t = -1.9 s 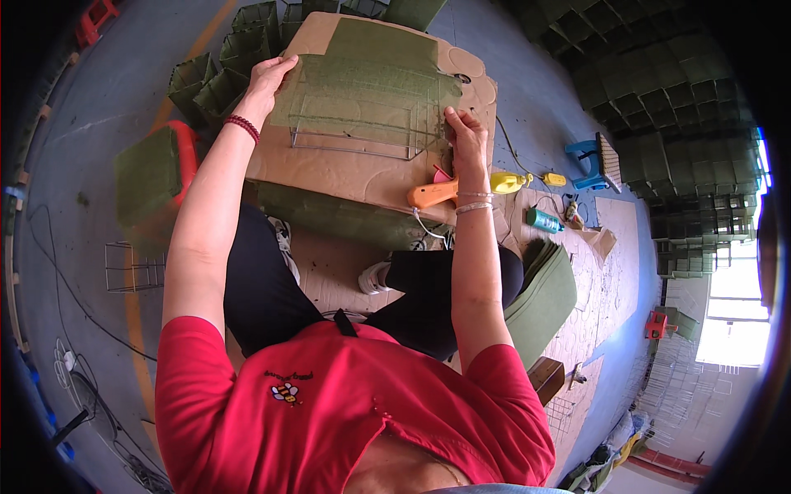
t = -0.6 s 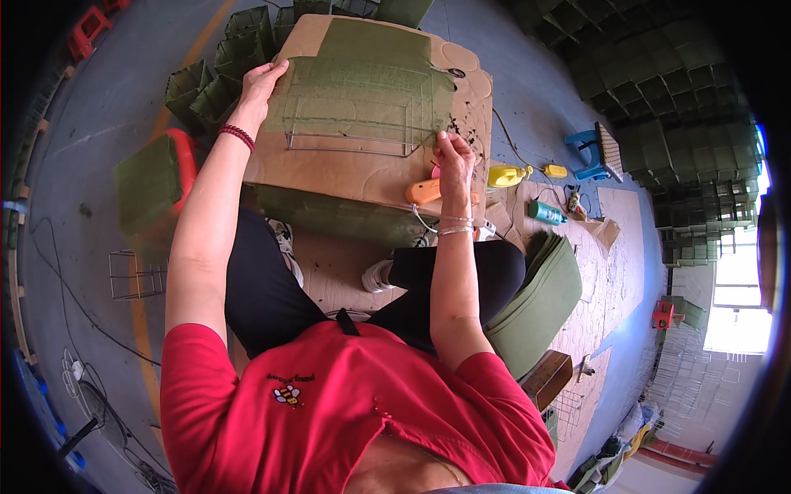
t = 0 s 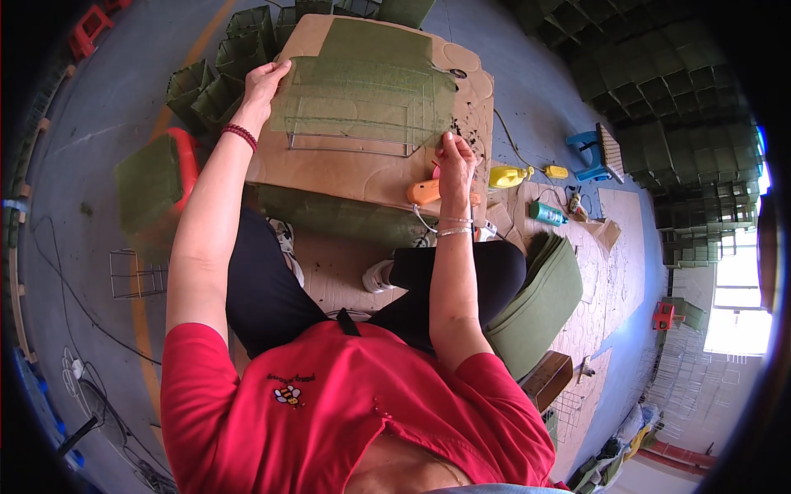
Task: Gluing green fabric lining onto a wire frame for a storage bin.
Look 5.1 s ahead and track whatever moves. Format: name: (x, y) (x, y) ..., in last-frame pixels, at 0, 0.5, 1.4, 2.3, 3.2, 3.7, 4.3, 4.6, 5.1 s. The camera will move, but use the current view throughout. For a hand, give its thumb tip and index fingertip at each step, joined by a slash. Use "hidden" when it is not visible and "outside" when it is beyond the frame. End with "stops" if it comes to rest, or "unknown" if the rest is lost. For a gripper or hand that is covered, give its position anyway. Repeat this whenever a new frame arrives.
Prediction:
green mesh fabric sheet: (366, 90) (367, 90) (366, 87) (366, 81) (365, 72) (365, 79) (367, 77) (372, 62) (365, 69)
left hand: (290, 62)/(290, 67) (290, 62)/(291, 68) (295, 86)/(281, 95) (332, 130)/(335, 83) (362, 130)/(367, 91) (330, 129)/(342, 86) (332, 130)/(343, 87) (360, 131)/(370, 78) (353, 129)/(366, 87)
right hand: (450, 133)/(443, 139) (461, 141)/(455, 137) (326, 151)/(348, 108) unknown

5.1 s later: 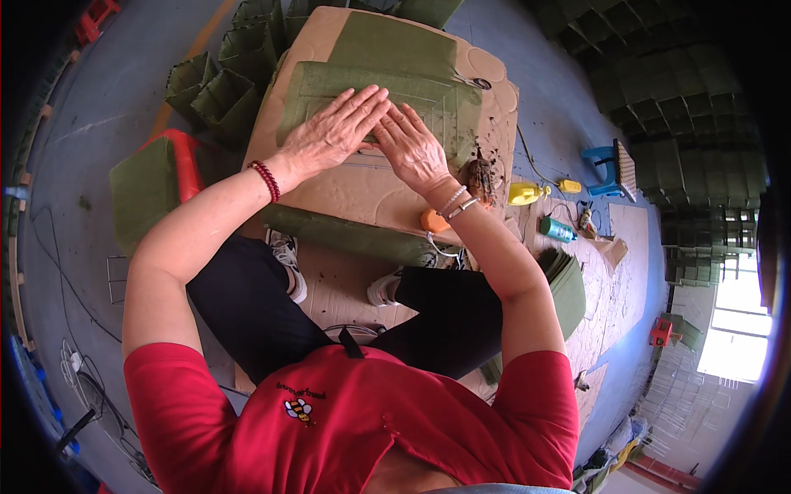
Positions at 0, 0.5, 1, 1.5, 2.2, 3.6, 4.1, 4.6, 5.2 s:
green mesh fabric sheet: (386, 79) (389, 91) (389, 93) (391, 73) (364, 88) (388, 90) (391, 83) (390, 85) (384, 88)
wire bin frame: (376, 116) (380, 122) (378, 123) (375, 119) (359, 123) (378, 117) (381, 112) (382, 109) (375, 110)
left hand: (368, 146)/(386, 100) (332, 142)/(354, 94) (335, 146)/(352, 93) (368, 146)/(383, 90) (310, 155)/(321, 89) (334, 95)/(325, 41) (363, 141)/(377, 92) (344, 136)/(357, 89) (337, 159)/(330, 104)
right hand: (383, 145)/(377, 119) (429, 152)/(430, 111) (428, 152)/(428, 110) (371, 144)/(378, 95) (368, 142)/(376, 92) (404, 172)/(413, 154) (359, 148)/(382, 106) (410, 136)/(429, 103) (393, 124)/(381, 127)

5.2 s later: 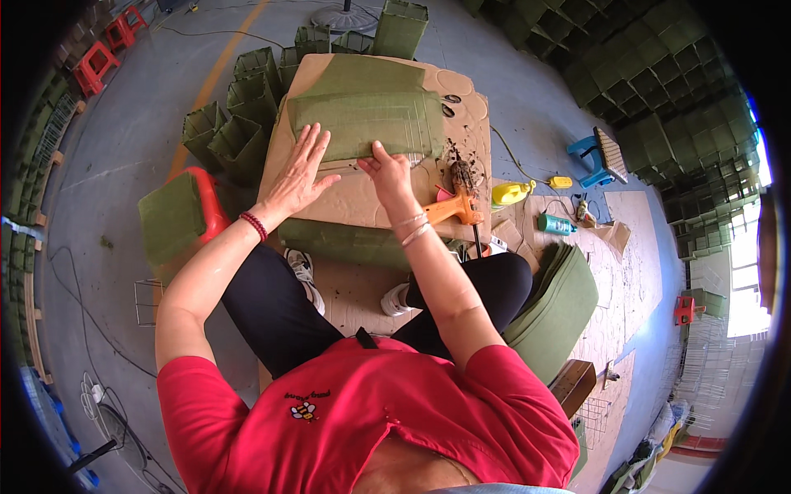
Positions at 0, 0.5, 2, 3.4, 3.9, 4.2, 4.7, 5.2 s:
green mesh fabric sheet: (366, 116) (369, 131) (354, 168) stops
left hand: (336, 175)/(325, 132) (382, 67)/(372, 50) (301, 156)/(300, 158) (294, 148)/(293, 154) stops
right hand: (378, 143)/(369, 149) (413, 161)/(404, 180) (417, 161)/(417, 158) (409, 169)/(410, 169) stops

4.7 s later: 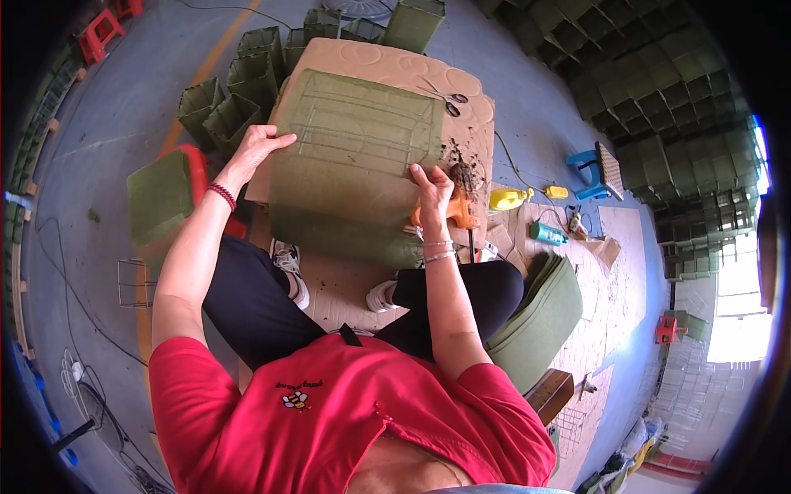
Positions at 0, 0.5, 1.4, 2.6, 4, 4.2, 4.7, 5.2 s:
left hand: (290, 139)/(290, 141) (294, 136)/(292, 136) (294, 142)/(269, 151) (294, 107)/(297, 112) (291, 150)/(281, 153) stops
right hand: (413, 166)/(416, 166) (411, 163)/(415, 166) (406, 168)/(411, 172) (419, 130)/(418, 134) (416, 146)/(421, 154) (411, 160)/(418, 161) (410, 167)/(417, 165) (412, 170)/(416, 171)

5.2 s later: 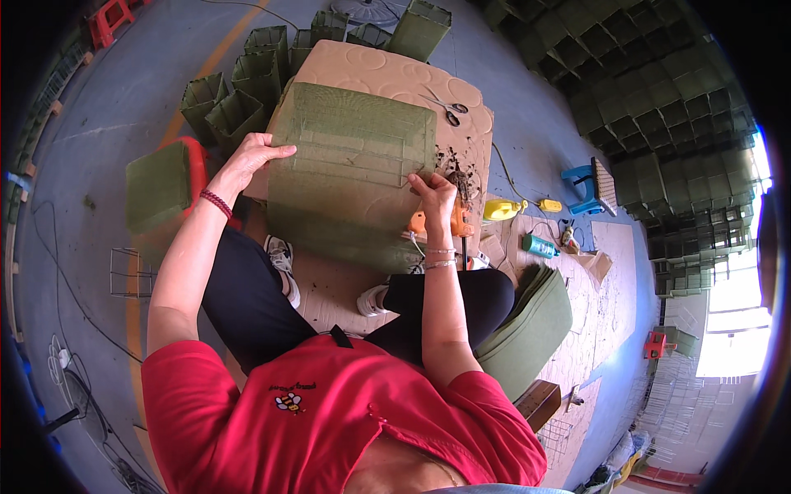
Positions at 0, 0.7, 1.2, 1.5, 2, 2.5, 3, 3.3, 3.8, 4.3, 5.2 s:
green mesh fabric sheet: (350, 170) (351, 171) (351, 170) (352, 171) (351, 172) (355, 170) (349, 173) (351, 172) (351, 168) (367, 143) (365, 140)
wire bin frame: (355, 138) (356, 139) (355, 139) (355, 139) (355, 140) (357, 139) (353, 139) (354, 137) (355, 131) (367, 116) (368, 115)
left hand: (293, 150)/(283, 154) (295, 152)/(281, 157) (296, 157)/(260, 157) (295, 156)/(274, 162) (293, 157)/(260, 156) (293, 159)/(259, 160) (292, 164)/(261, 164) (292, 165)/(265, 160) (290, 154)/(269, 156) (308, 96)/(286, 95) (307, 138)/(292, 140)
right hand: (410, 177)/(414, 177) (412, 177)/(413, 178) (410, 177)/(417, 190) (411, 178)/(417, 190) (408, 178)/(416, 191) (404, 179)/(416, 189) (401, 182)/(415, 191) (397, 181)/(411, 189) (397, 182)/(416, 191) (427, 132)/(435, 139) (422, 153)/(429, 151)

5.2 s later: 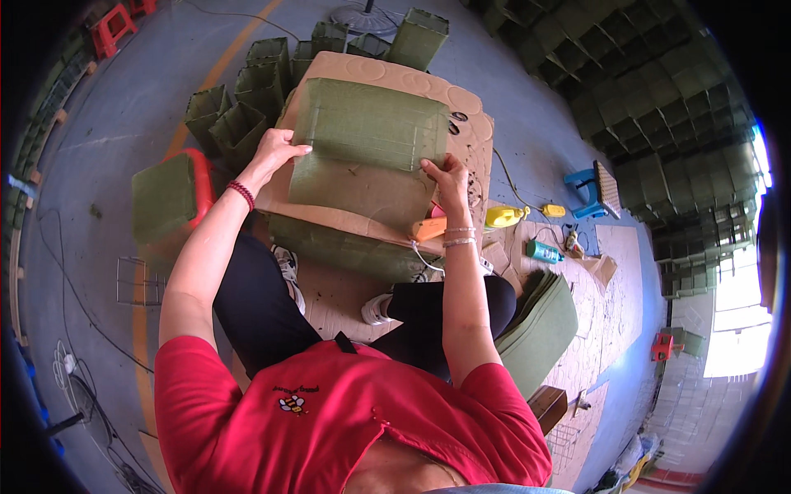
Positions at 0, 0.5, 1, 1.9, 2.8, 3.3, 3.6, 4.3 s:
green mesh fabric sheet: (366, 151) (366, 148) (367, 146) (368, 147) (366, 139) stops
left hand: (309, 150)/(294, 152) (310, 143)/(308, 145) (312, 143)/(307, 145) (309, 152)/(294, 156) (312, 144)/(289, 149) (313, 136)/(291, 140) (309, 120)/(300, 127) (307, 124)/(305, 119)
right hand: (423, 162)/(430, 161) (429, 162)/(432, 161) (430, 163)/(432, 164) (421, 169)/(423, 172) (414, 163)/(422, 162) (419, 161)/(426, 162) (424, 145)/(426, 150) (424, 138)/(433, 140)

